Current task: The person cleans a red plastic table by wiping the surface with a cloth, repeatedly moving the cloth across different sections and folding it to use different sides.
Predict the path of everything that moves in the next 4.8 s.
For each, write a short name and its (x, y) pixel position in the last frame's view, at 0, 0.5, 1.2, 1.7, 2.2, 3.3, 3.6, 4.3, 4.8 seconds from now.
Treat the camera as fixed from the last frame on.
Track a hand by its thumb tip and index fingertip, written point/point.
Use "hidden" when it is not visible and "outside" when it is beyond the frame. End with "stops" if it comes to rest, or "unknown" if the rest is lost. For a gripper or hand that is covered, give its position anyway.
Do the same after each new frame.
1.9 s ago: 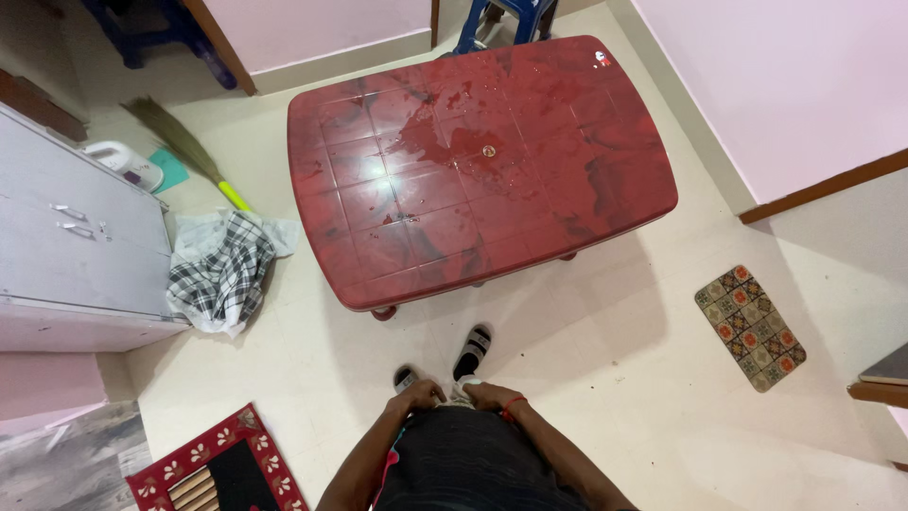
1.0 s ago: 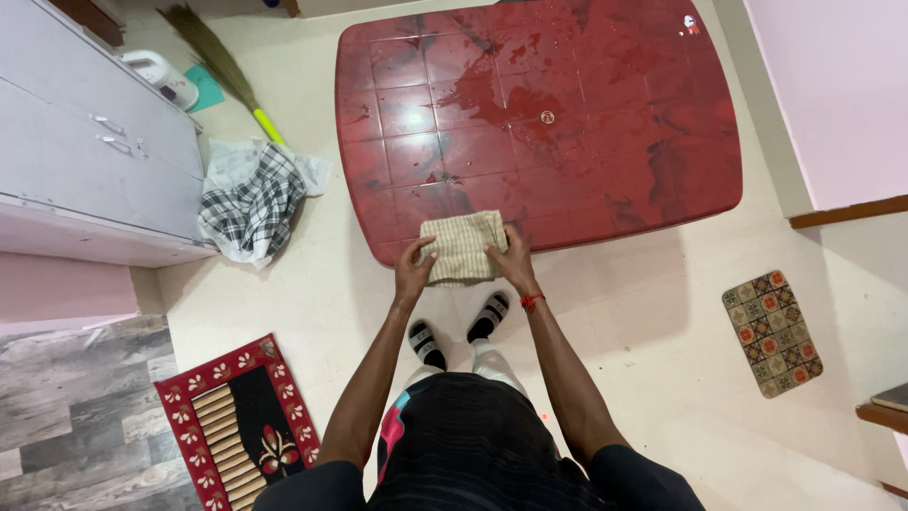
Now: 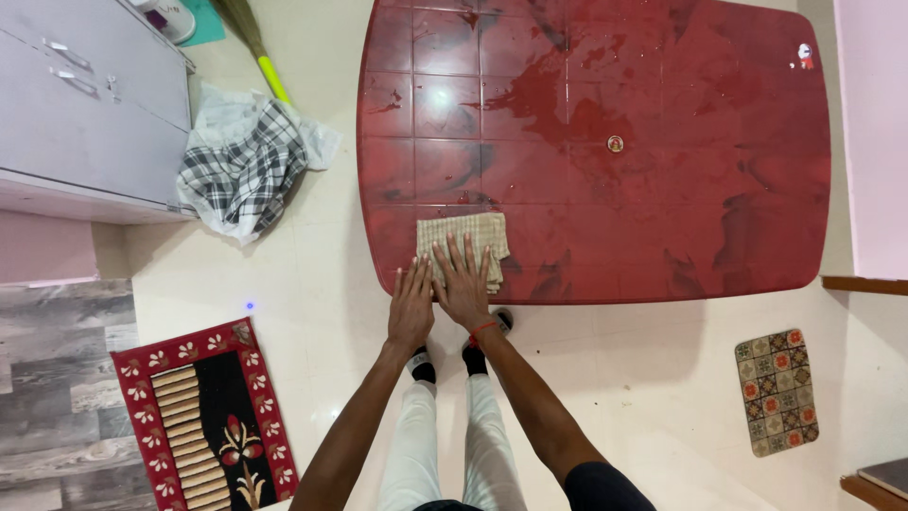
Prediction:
beige checked cloth: (463, 251) (487, 208) (477, 181) (460, 252) (493, 162) (570, 141) (633, 180) (546, 199) (694, 161)
left hand: (425, 290)/(427, 261) (454, 247)/(455, 215) (487, 197)/(466, 165) (473, 269)/(443, 240) (505, 170)/(479, 140) (582, 149)/(561, 116) (643, 192)/(632, 158) (555, 211)/(533, 181) (702, 173)/(693, 141)
right hand: (434, 276)/(435, 243) (460, 230)/(474, 193) (463, 199)/(468, 165) (448, 272)/(449, 233) (475, 179)/(486, 144) (552, 157)/(563, 124) (609, 189)/(638, 162) (532, 216)/(542, 182) (666, 171)/(699, 146)

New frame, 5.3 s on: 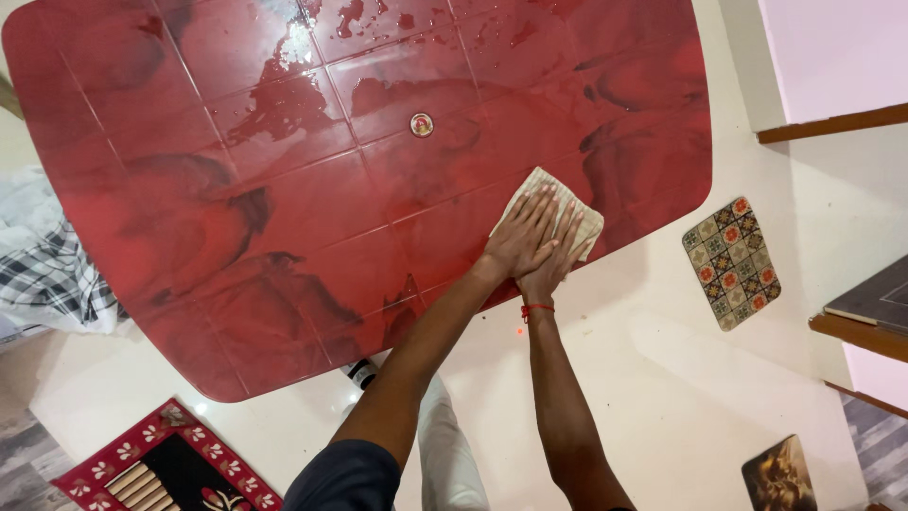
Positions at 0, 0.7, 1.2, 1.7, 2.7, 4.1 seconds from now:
beige checked cloth: (548, 221) (305, 350) (304, 321) (465, 212) (341, 281) (174, 328)
left hand: (556, 241)/(553, 197) (313, 373)/(288, 335) (313, 334)/(278, 304) (475, 228)/(464, 186) (351, 290)/(318, 256) (195, 341)/(147, 327)
right hand: (517, 229)/(558, 202) (289, 376)/(290, 339) (300, 345)/(290, 303) (431, 229)/(470, 190) (321, 307)/(332, 258) (183, 358)/(143, 320)

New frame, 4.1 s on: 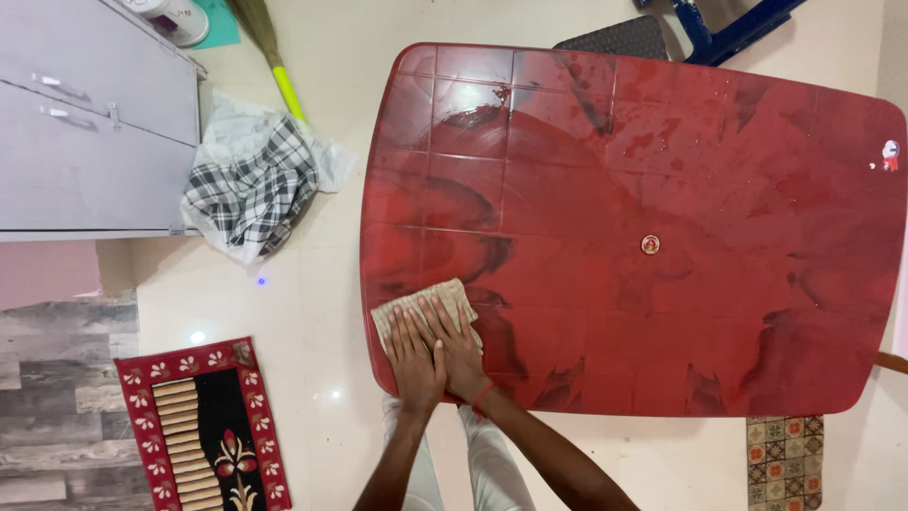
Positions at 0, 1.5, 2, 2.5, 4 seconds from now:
beige checked cloth: (427, 325) (562, 199) (432, 73) (400, 203) (429, 151)
left hand: (439, 343)/(407, 315) (567, 214)/(573, 176) (442, 83)/(421, 43) (410, 212)/(374, 185) (437, 160)/(412, 124)
right hand: (418, 351)/(415, 310) (533, 202)/(577, 183) (418, 89)/(431, 43) (391, 231)/(382, 186) (415, 165)/(426, 126)

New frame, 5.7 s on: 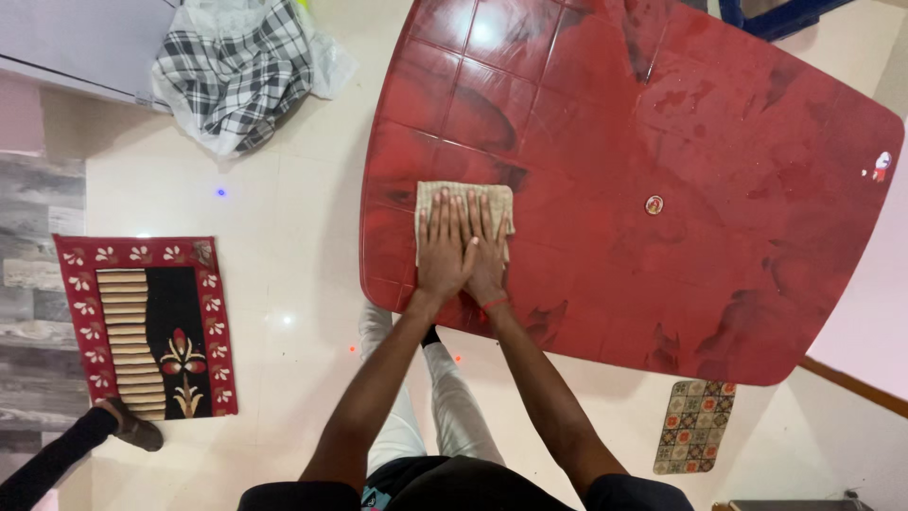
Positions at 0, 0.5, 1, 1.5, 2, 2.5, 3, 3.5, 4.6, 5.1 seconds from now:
beige checked cloth: (464, 223) (446, 266) (598, 253) (479, 256) (594, 153) (476, 152) (626, 111) (620, 248) (593, 57) (668, 152)
left hand: (473, 236)/(447, 198) (454, 279)/(427, 244) (603, 270)/(601, 229) (486, 263)/(464, 228) (600, 169)/(595, 125) (483, 163)/(459, 126) (634, 125)/(618, 83) (628, 261)/(611, 223) (603, 66)/(580, 26) (673, 168)/(667, 124)
right hand: (450, 243)/(458, 204) (429, 284)/(439, 246) (563, 258)/(607, 237) (466, 265)/(477, 229) (563, 164)/(600, 137) (459, 170)/(474, 126) (598, 132)/(627, 94) (593, 260)/(619, 225) (577, 77)/(590, 28) (638, 165)/(670, 132)

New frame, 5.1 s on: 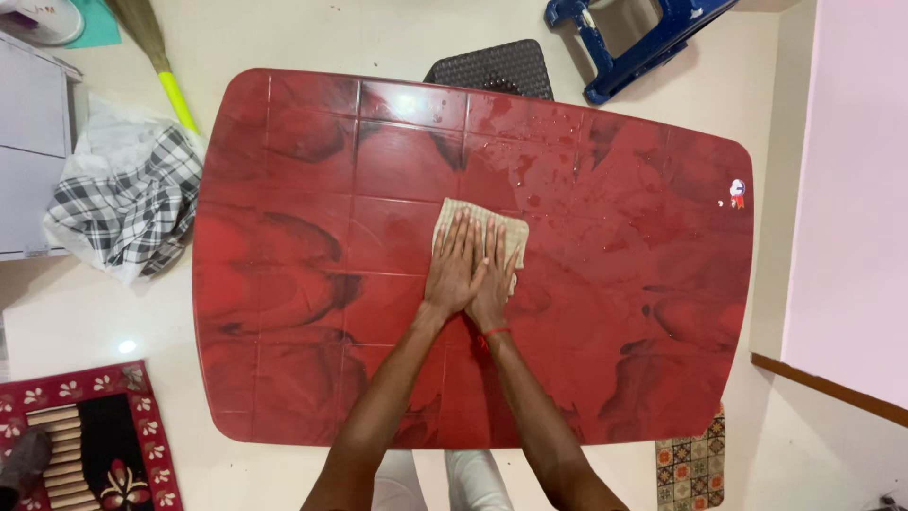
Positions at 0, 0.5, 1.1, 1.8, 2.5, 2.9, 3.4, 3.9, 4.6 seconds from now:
beige checked cloth: (480, 246) (451, 251) (529, 358) (627, 389) (620, 427) (621, 439) (667, 460) (678, 416) (644, 445)
left hand: (485, 262)/(470, 221) (459, 262)/(434, 226) (536, 376)/(523, 335) (628, 407)/(631, 368) (615, 445)/(626, 407) (614, 457)/(626, 418) (659, 476)/(673, 442) (674, 432)/(682, 394) (645, 466)/(647, 424)
right hand: (458, 261)/(478, 225) (436, 267)/(444, 228) (505, 374)/(531, 338) (600, 391)/(636, 376) (603, 430)/(631, 418) (605, 440)/(634, 428) (648, 452)/(680, 453) (662, 417)/(689, 403) (624, 442)/(653, 429)

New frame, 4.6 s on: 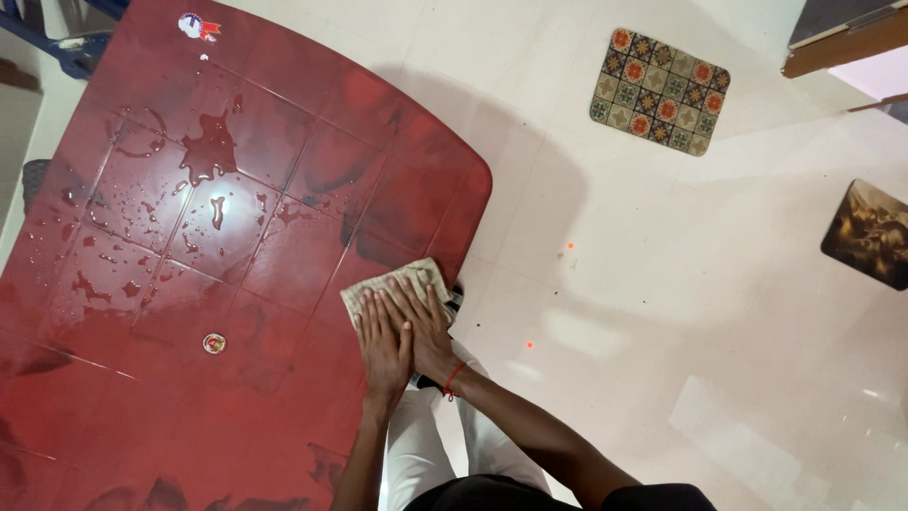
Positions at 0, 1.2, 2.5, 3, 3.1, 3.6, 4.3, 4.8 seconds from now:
beige checked cloth: (399, 304) (374, 289) (346, 286) (358, 102) (368, 103) (436, 205) (276, 186) (223, 63)
left hand: (410, 320)/(379, 290) (385, 302)/(350, 283) (358, 289)/(319, 273) (370, 97)/(327, 87) (381, 97)/(337, 85) (450, 207)/(408, 203) (277, 180)/(239, 201) (234, 54)/(191, 75)
right hand: (386, 323)/(388, 284) (368, 317)/(357, 279) (350, 304)/(325, 267) (367, 127)/(338, 83) (378, 132)/(351, 85) (442, 233)/(414, 196) (290, 200)/(241, 188) (253, 92)/(201, 62)

